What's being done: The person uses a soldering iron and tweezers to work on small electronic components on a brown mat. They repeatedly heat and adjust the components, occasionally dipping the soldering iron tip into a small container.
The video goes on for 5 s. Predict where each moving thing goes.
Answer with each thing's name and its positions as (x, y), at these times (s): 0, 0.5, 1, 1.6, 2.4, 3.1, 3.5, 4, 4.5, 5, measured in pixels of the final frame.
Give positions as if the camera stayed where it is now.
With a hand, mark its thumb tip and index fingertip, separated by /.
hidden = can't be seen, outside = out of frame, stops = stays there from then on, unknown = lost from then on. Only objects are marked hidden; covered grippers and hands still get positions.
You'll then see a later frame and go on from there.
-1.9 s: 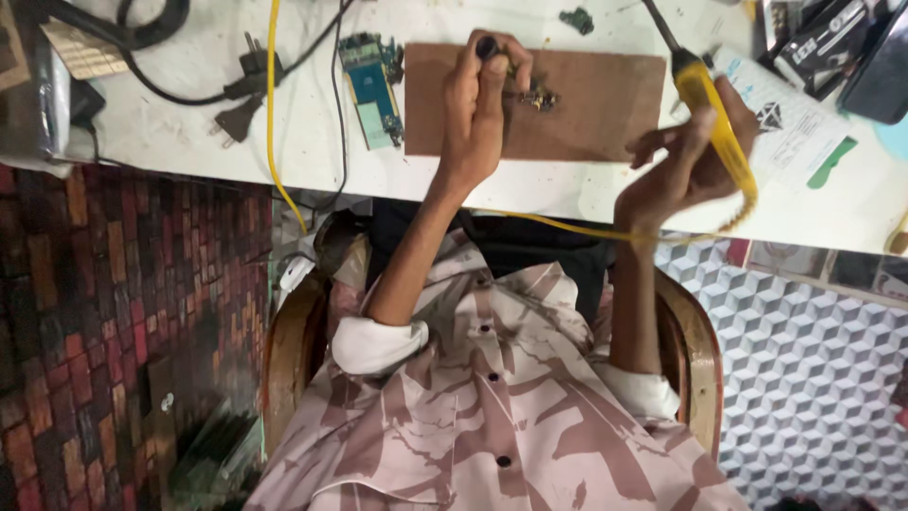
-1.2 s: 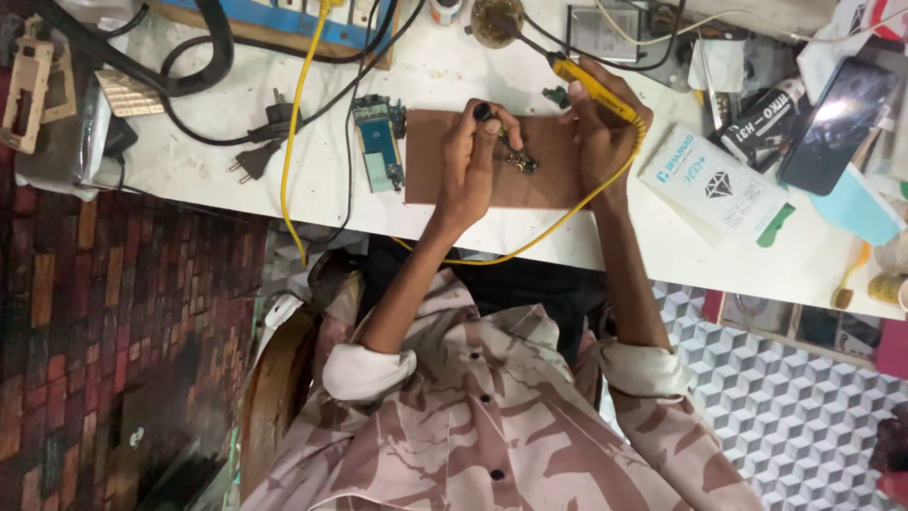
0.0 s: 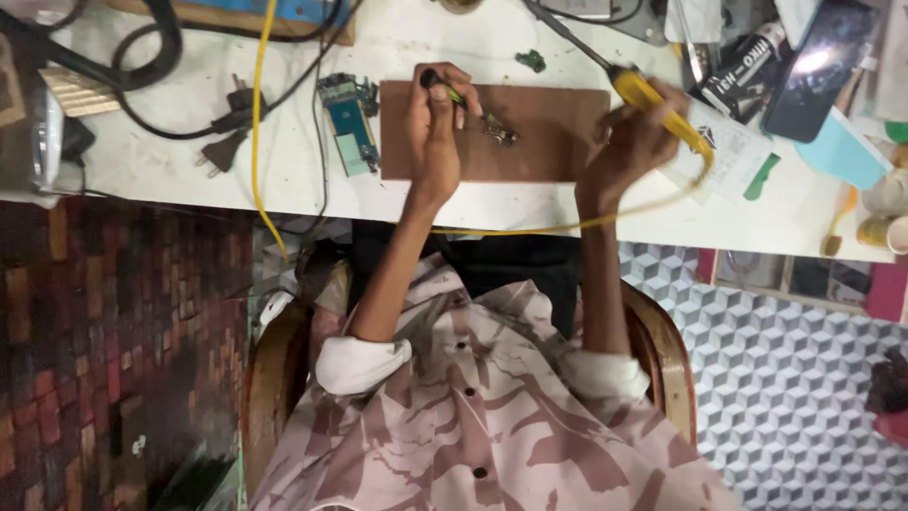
yellow soldering iron: (633, 88) (650, 169) (638, 116) (622, 128) (627, 107) (607, 107) (615, 104) (609, 108) stops
black and green precision screwdriver: (453, 95) (462, 95) (444, 89) (449, 83) (453, 66) (450, 42) (439, 23) (446, 32) (441, 35) (438, 32)
left hand: (439, 86)/(467, 83) (451, 79)/(473, 82) (424, 76)/(449, 78) (424, 61)/(452, 62) (397, 30)/(421, 40) outside/(427, 14) outside outside outside outside/(408, 4)
right hand: (673, 106)/(650, 84) (701, 178)/(658, 172) (698, 109)/(660, 116) (675, 125)/(640, 126) (670, 111)/(638, 115) (659, 106)/(627, 115) (665, 100)/(630, 109) (658, 94)/(630, 107) (654, 100)/(626, 114) (647, 108)/(623, 114)

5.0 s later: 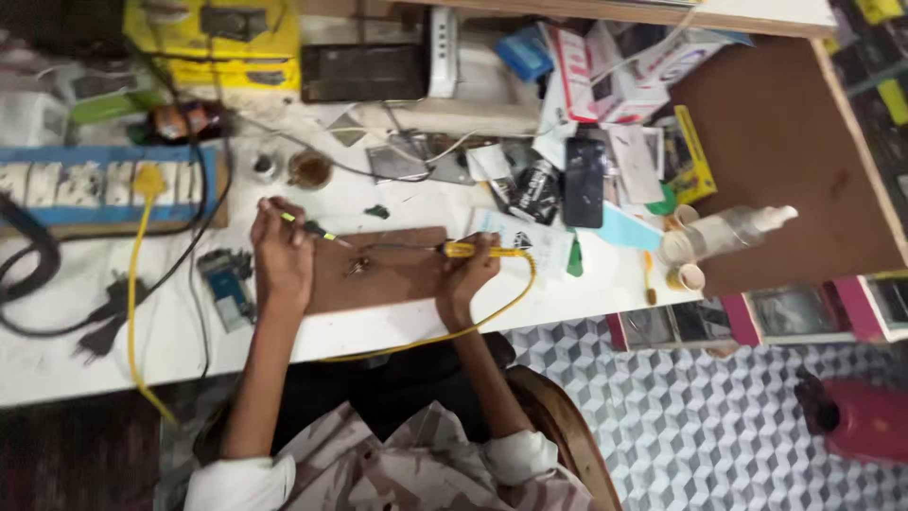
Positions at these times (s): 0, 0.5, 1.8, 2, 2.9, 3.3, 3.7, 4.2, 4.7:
yellow soldering iron: (455, 250) (449, 238) (448, 235) (454, 225) (449, 230) stops
black and green precision screwdriver: (312, 229) (316, 214) (314, 221) (316, 206) (332, 236) (318, 226) stops
left hand: (267, 212)/(285, 217) (277, 203)/(296, 213) (274, 186)/(298, 190) (271, 187)/(298, 194) (293, 209)/(310, 216) (274, 192)/(294, 200) stops
right hand: (486, 242)/(471, 250) (474, 238)/(457, 249) (479, 222)/(463, 230) (482, 216)/(464, 227) (483, 224)/(462, 232) stops

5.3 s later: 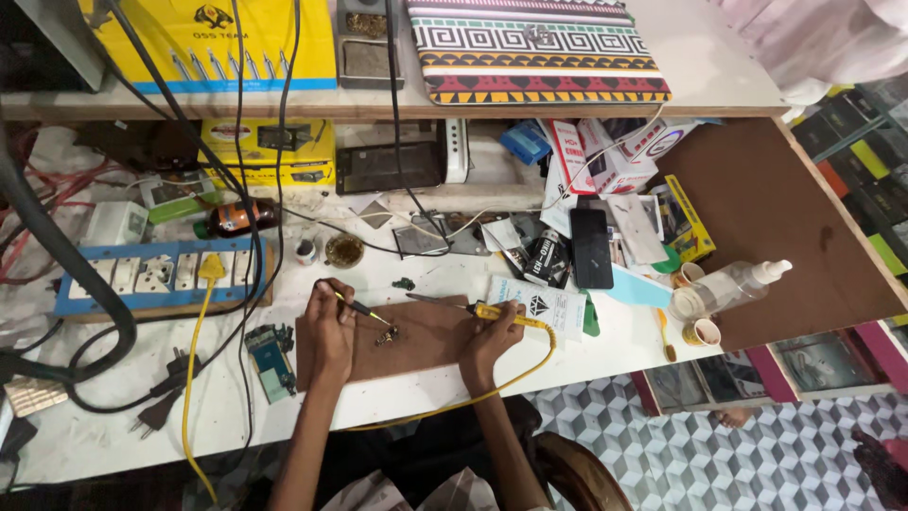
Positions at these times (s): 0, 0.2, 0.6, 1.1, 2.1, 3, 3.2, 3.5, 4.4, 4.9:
yellow soldering iron: (485, 311) (492, 313) (484, 329) (503, 343) (494, 340) (489, 334) (489, 336) (484, 339) (451, 333) (435, 329)
black and green precision screwdriver: (359, 307) (359, 309) (353, 314) (377, 345) (368, 323) (367, 321) (367, 324) (364, 325) (369, 324) (363, 314)
left hand: (322, 288)/(340, 295) (319, 289)/(336, 296) (321, 289)/(333, 294) (353, 328)/(354, 319) (350, 312)/(366, 322) (358, 312)/(373, 323) (358, 314)/(374, 324) (355, 313)/(371, 323) stops
right hand: (515, 307)/(498, 319) (520, 306)/(502, 318) (514, 312)/(495, 324) (505, 331)/(514, 327) (527, 321)/(510, 334) (523, 318)/(504, 332) (523, 320)/(506, 332) (514, 319)/(499, 328) (447, 309)/(451, 317) (428, 324)/(433, 331)

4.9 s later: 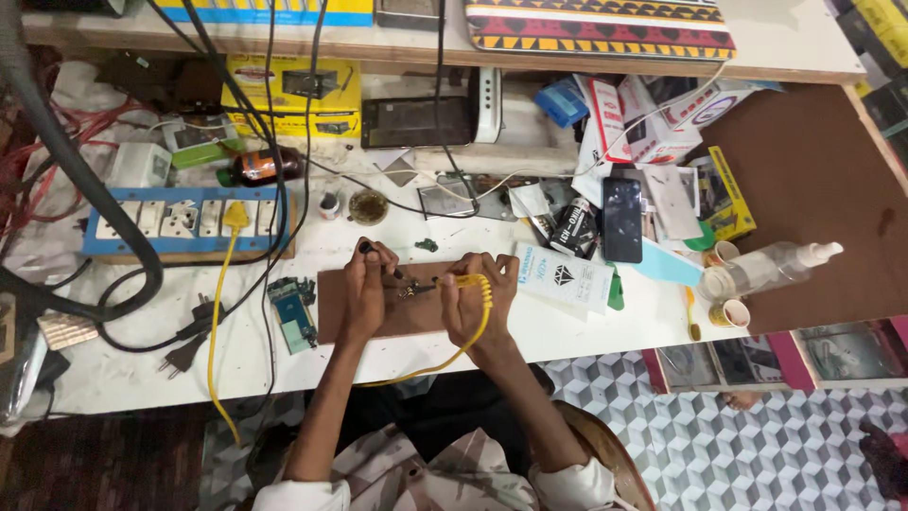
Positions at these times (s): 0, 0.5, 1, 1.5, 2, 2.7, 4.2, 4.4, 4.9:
yellow soldering iron: (454, 281) (443, 274) (433, 274) (449, 286) (617, 405) (567, 381) (484, 249) (528, 255) (628, 392)
left hand: (372, 253)/(385, 265) (374, 247)/(386, 261) (374, 247)/(385, 261) (375, 247)/(389, 259) (368, 247)/(382, 258) (366, 238)/(381, 254) (352, 243)/(369, 249) (348, 240)/(368, 249) (347, 249)/(365, 260)
right hand: (448, 275)/(451, 282) (440, 271)/(453, 276) (434, 281)/(450, 277) (440, 295)/(443, 282) (553, 399)/(569, 398) (597, 398)/(614, 401) (488, 236)/(484, 239) (549, 282)/(537, 264) (606, 470)/(636, 443)

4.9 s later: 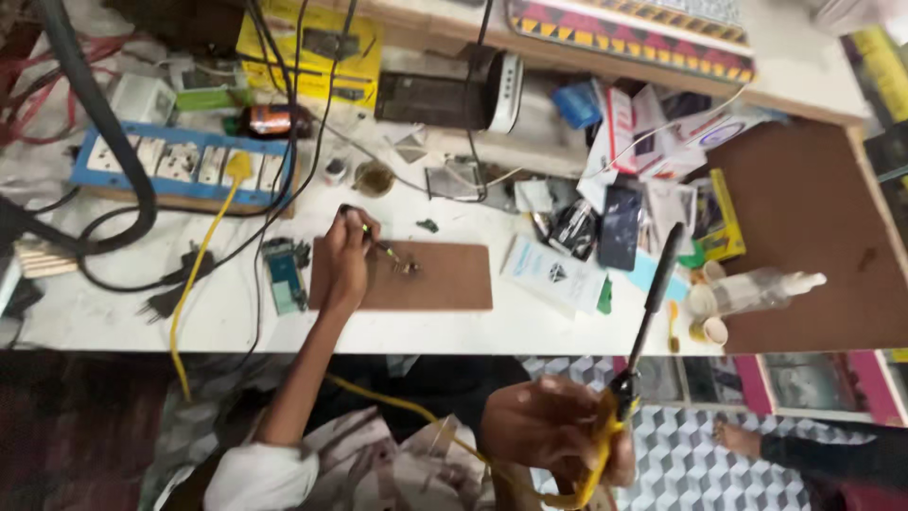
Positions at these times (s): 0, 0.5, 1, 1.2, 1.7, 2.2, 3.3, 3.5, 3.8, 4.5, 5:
yellow soldering iron: (619, 397) (530, 313) (462, 249) (452, 206) (459, 213) (425, 200) (524, 281) (524, 299) (501, 290) (504, 241) (499, 249)
black and green precision screwdriver: (372, 236) (366, 237) (356, 240) (353, 240) (360, 251) (366, 253) (366, 238) (374, 253) (366, 240) (375, 244) (374, 250)
right hand: (589, 472)/(621, 448) (578, 435)/(575, 397) (468, 277)/(472, 259) (459, 222)/(460, 207) (457, 216)/(446, 215) (438, 211)/(431, 198) (558, 287)/(531, 279) (549, 291)/(527, 294) (532, 292)/(511, 288) (541, 240)/(516, 240) (537, 239)/(513, 247)

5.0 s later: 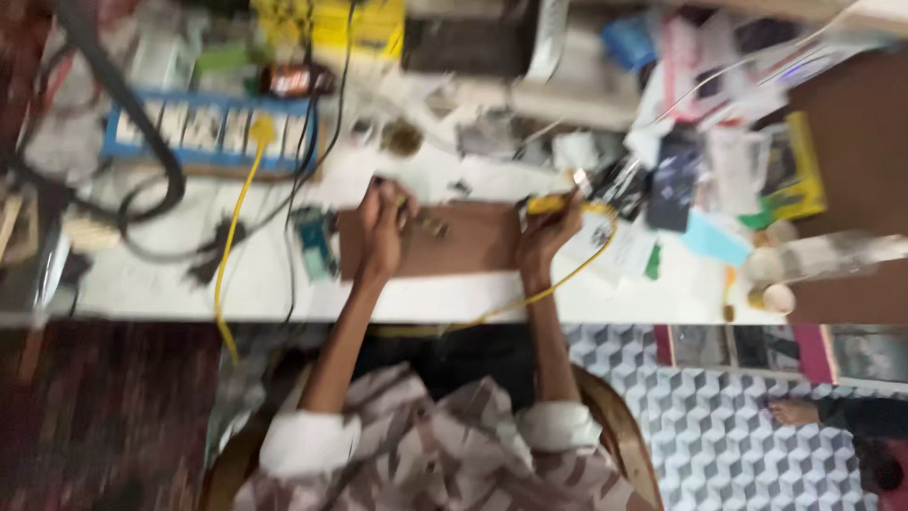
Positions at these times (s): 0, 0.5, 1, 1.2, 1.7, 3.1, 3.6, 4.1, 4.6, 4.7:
yellow soldering iron: (542, 206) (546, 216) (542, 212) (536, 214) (535, 208) (542, 227) (542, 224) (535, 231) (518, 214) (512, 221)
black and green precision screwdriver: (404, 207) (409, 202) (406, 193) (403, 199) (390, 197) (425, 198) (436, 197) (433, 209) (436, 195) (436, 203)
left hand: (386, 185)/(403, 194) (388, 182)/(407, 190) (390, 184)/(406, 191) (391, 183)/(407, 193) (369, 190)/(386, 199) (423, 186)/(433, 198) (437, 192)/(439, 203) (432, 199)/(437, 208) (435, 189)/(437, 200) (436, 187)/(438, 199)
right hand: (586, 195)/(557, 203) (584, 199)/(569, 209) (579, 201)/(562, 207) (573, 200)/(557, 206) (566, 210)/(553, 213) (590, 209)/(566, 222) (585, 206)/(567, 223) (573, 219)/(554, 224) (544, 189)/(529, 212) (531, 195)/(525, 205)

